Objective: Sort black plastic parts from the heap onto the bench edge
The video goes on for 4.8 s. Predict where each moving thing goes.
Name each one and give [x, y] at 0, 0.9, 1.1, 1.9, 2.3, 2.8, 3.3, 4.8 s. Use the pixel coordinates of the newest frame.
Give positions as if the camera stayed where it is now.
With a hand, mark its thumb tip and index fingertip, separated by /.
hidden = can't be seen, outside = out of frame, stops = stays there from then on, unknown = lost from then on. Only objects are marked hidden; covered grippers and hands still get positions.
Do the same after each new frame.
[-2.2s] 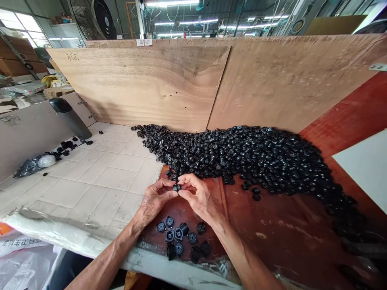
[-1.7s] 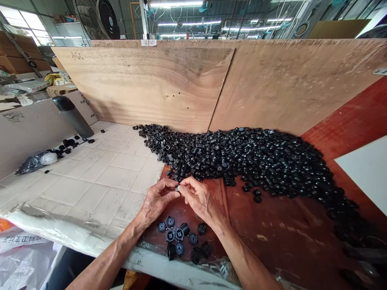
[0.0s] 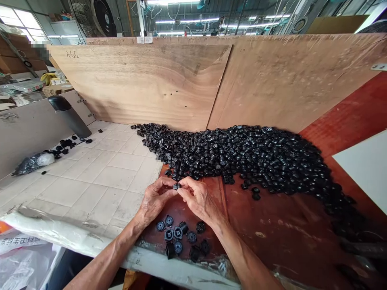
black plastic wheel-shaped part: [176, 186] [176, 187] [175, 186] [167, 183] [166, 186] [169, 186] [172, 187] [176, 184]
left hand: [177, 191]/[174, 187] [178, 191]/[176, 187] [177, 190]/[174, 186] [172, 185]/[169, 182] [171, 188]/[170, 185] [174, 189]/[172, 185] stops
right hand: [180, 189]/[179, 192] [179, 184]/[177, 181] [179, 186]/[179, 190] [192, 182]/[190, 183] [187, 190]/[181, 185] [196, 184]/[189, 178] [189, 183]/[190, 180] [179, 186]/[178, 187]

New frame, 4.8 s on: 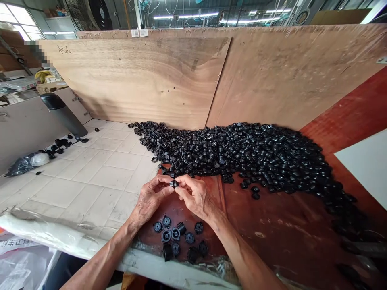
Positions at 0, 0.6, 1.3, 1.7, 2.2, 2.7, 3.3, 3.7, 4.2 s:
black plastic wheel-shaped part: [174, 184] [173, 183] [175, 193] [191, 218] stops
left hand: [173, 188]/[172, 183] [172, 185]/[170, 182] [177, 197]/[175, 194] [178, 192]/[178, 186] [175, 194]/[174, 196] [179, 190]/[177, 182] stops
right hand: [176, 186]/[175, 186] [174, 187]/[178, 192] [180, 196]/[182, 198] [206, 197]/[203, 195] [183, 189]/[181, 186] [183, 189]/[181, 181] [179, 184]/[180, 192] [178, 185]/[179, 186] [180, 187]/[178, 184]

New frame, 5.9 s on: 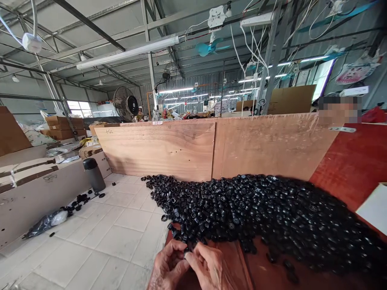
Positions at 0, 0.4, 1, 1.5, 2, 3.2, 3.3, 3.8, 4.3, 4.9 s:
black plastic wheel-shaped part: [186, 255] [186, 253] [190, 261] [194, 265] [192, 263] [189, 259] [188, 255] stops
left hand: [187, 260]/[186, 250] [186, 260]/[186, 250] [189, 266]/[189, 255] [191, 267]/[193, 258] [194, 264]/[194, 259] [189, 257]/[188, 253] [189, 258]/[188, 253] [190, 263]/[188, 255] [189, 260]/[187, 253] [190, 260]/[188, 252]
right hand: [188, 252]/[194, 266] [190, 255]/[189, 259] [191, 264]/[192, 262] [215, 258]/[209, 251] [196, 266]/[194, 260] [196, 271]/[187, 266] [196, 264]/[190, 258] [191, 253]/[190, 256] stops

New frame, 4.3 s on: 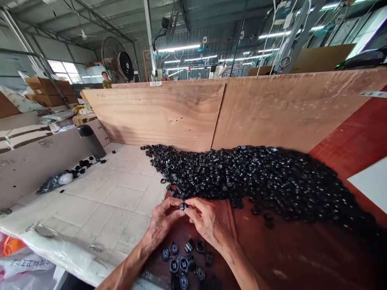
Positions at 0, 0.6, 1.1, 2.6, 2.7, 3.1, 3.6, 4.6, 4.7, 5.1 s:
black plastic wheel-shaped part: [183, 206] [184, 207] [183, 207] [188, 233] [183, 247] stops
black plastic wheel-shaped part: hidden hidden hidden hidden hidden [174, 206] [181, 210] [183, 206] [182, 206] [181, 210]
left hand: [184, 212]/[183, 208] [185, 212]/[184, 207] [185, 211]/[183, 206] [188, 225]/[185, 228] [184, 219]/[176, 227] [174, 207]/[176, 208] unknown
right hand: [187, 207]/[185, 211] [187, 207]/[185, 211] [190, 202]/[193, 219] [193, 212]/[197, 219] [201, 205]/[202, 205] [201, 208]/[196, 204] [187, 210]/[183, 207] [186, 208]/[183, 203] [186, 207]/[183, 207] [188, 212]/[180, 211]

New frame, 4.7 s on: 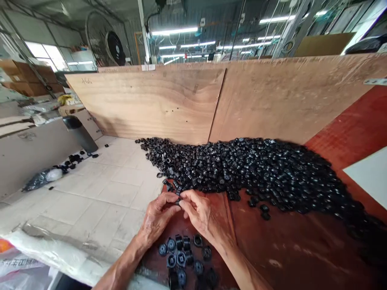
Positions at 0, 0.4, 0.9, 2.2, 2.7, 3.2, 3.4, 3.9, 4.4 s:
black plastic wheel-shaped part: [178, 201] [176, 205] [178, 203] [180, 210] [191, 222] stops
left hand: [178, 207]/[177, 202] [178, 209]/[175, 205] [178, 208]/[176, 203] [182, 213]/[182, 210] [179, 205]/[179, 196] [174, 201]/[177, 195] [175, 202]/[177, 197] [182, 204]/[179, 196] [183, 205]/[179, 199]
right hand: [182, 202]/[179, 201] [184, 206]/[176, 206] [182, 203]/[177, 199] [182, 210]/[183, 212] [200, 202]/[201, 203] [202, 198]/[199, 194] [197, 201]/[194, 200] [188, 201]/[185, 195] [185, 202]/[182, 196]

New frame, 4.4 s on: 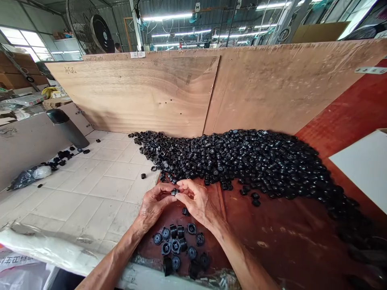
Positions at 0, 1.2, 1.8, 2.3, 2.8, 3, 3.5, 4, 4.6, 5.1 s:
black plastic wheel-shaped part: [174, 193] [172, 192] [174, 193] [173, 195] [172, 194] [173, 196] [180, 221] stops
black plastic wheel-shaped part: hidden hidden hidden hidden hidden hidden [181, 191] [179, 194] [174, 189] [173, 189]
left hand: [176, 197]/[173, 191] [175, 198]/[172, 193] [174, 197]/[171, 192] [174, 200]/[171, 195] [173, 199]/[169, 195] [174, 200]/[172, 195] [166, 190]/[165, 185] [171, 192]/[170, 191] [171, 190]/[173, 186] [174, 193]/[174, 190]
right hand: [178, 194]/[175, 188] [177, 192]/[180, 201] [178, 195]/[176, 195] [175, 197]/[176, 199] [176, 197]/[176, 197] [176, 199]/[176, 198] [183, 196]/[179, 191] [179, 199]/[176, 194] [178, 191]/[173, 186] [176, 190]/[174, 190]

